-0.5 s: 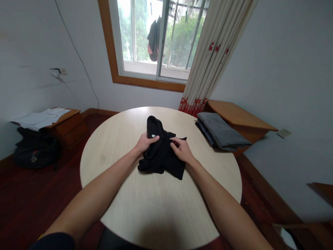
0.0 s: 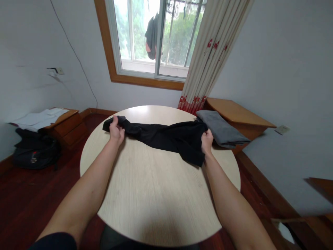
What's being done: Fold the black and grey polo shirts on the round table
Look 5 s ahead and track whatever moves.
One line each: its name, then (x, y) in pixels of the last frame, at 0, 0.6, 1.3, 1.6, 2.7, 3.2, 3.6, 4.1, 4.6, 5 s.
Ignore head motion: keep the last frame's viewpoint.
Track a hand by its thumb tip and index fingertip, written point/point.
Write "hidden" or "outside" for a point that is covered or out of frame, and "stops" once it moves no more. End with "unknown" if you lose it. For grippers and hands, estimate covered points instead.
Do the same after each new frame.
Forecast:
black polo shirt with small chest logo: (164, 138) (157, 170) (160, 178) (160, 178) (151, 155) (153, 154) (158, 138) (153, 144) (151, 174) (153, 164)
left hand: (117, 114)/(122, 117) (145, 139)/(142, 135) (136, 124)/(135, 123) (148, 135)/(144, 135) (134, 127)/(136, 126) (145, 150)/(149, 149) (129, 128)/(131, 129) (119, 126)/(123, 133) (150, 145)/(146, 134) (147, 128)/(149, 126)

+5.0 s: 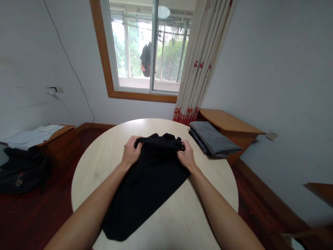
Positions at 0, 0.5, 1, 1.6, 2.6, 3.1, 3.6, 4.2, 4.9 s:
black polo shirt with small chest logo: (148, 179) (149, 184) (137, 141) (128, 169) (109, 148) (111, 149) (110, 146) stops
grey top with black lettering: (213, 138) (213, 138) (213, 138) (213, 138) hidden hidden (191, 137) (167, 151) (162, 139)
left hand: (142, 141)/(144, 139) (158, 165)/(162, 148) (141, 141)/(136, 135) (136, 201)/(145, 197) (142, 148)/(144, 141) (145, 153)/(145, 149) (152, 157)/(147, 139) (158, 162)/(158, 150) (136, 139)/(134, 135)
right hand: (177, 147)/(177, 143) (172, 154)/(169, 149) (170, 154)/(168, 154) (167, 160)/(165, 153) (166, 160)/(168, 156) unknown

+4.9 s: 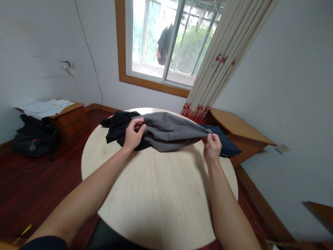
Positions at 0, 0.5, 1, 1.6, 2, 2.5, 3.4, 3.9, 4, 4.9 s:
grey top with black lettering: (169, 131) (162, 134) (154, 136) (159, 153) (165, 150) (160, 149) (162, 153) (162, 163) (161, 165) (140, 98)
left hand: (146, 125)/(144, 121) (167, 145)/(167, 139) (140, 118)/(145, 124) (155, 165)/(160, 141) (156, 146)/(158, 141) (138, 122)/(134, 111) (153, 134)/(146, 122) (159, 156)/(168, 144) (159, 158)/(170, 152) (116, 111)/(120, 103)
right hand: (208, 133)/(207, 136) (187, 141)/(183, 137) (181, 148)/(178, 151) (174, 148)/(176, 137) (183, 146)/(184, 144) (188, 143)/(187, 144) (176, 148)/(184, 133) (172, 153)/(177, 132) (171, 164)/(169, 139) (157, 102)/(161, 91)

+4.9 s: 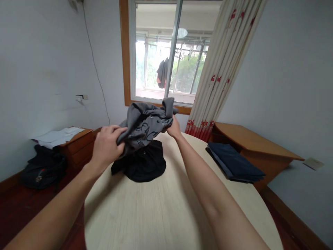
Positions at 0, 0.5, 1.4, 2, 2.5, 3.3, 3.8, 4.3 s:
grey top with black lettering: (146, 127) (141, 146) (118, 182) stops
navy blue shirt: (234, 161) (235, 161) (180, 171) (182, 180) (195, 184) (167, 208) (162, 199) (142, 141)
left hand: (123, 143)/(127, 133) (140, 163)/(140, 152) (166, 181)/(170, 171) (165, 161)/(168, 152) (168, 177)/(172, 179) (173, 199)/(169, 170) (163, 179)/(174, 177) (136, 146)/(139, 141)
right hand: (162, 126)/(165, 116) (204, 153)/(207, 151) (193, 161)/(192, 163) (182, 178)/(180, 166) (211, 159)/(212, 158) (192, 172)/(195, 159) (188, 170)/(188, 164) (164, 132)/(168, 129)

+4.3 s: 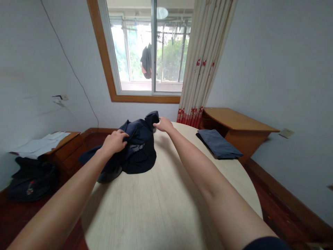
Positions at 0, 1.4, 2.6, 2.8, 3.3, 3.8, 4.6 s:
navy blue shirt: (130, 137) (121, 147) stops
blue-grey drawstring trousers: (219, 144) (167, 163) (170, 156) (168, 161) (167, 168) (166, 216) (170, 181)
left hand: (126, 143)/(129, 138) (155, 165)/(158, 163) (125, 143)/(124, 140) (125, 143)/(123, 139) (155, 176)/(154, 150) (155, 175)/(164, 175) (155, 168)/(152, 153)
right hand: (154, 125)/(158, 121) (172, 170)/(168, 151) (228, 143)/(227, 142) (224, 143)/(223, 143) (174, 177)/(174, 177) (170, 170)/(168, 166) (185, 160)/(187, 148)

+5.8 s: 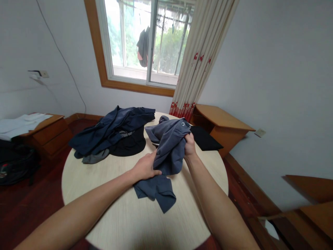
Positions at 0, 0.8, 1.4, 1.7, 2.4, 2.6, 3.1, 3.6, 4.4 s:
blue-grey drawstring trousers: (166, 153) (123, 108) (117, 121) stops
black polo shirt with white neck label: (206, 139) (206, 139) (204, 138) (158, 157) (154, 175) (156, 177) (155, 178) (152, 188) (154, 183)
left hand: (160, 172)/(161, 153) (102, 103)/(100, 91) (150, 143)/(150, 140) (150, 159)/(154, 147) (140, 136)/(142, 139) (138, 141)/(141, 134) (138, 169)/(145, 164) (142, 154)/(141, 154) (146, 171)/(145, 164)
right hand: (182, 130)/(178, 127) (149, 103)/(154, 96) (194, 143)/(196, 142) (165, 143)/(162, 139) (175, 140)/(175, 141) (176, 141)/(176, 139) (180, 160)/(171, 155) (173, 161)/(172, 161) (157, 164)/(157, 159)

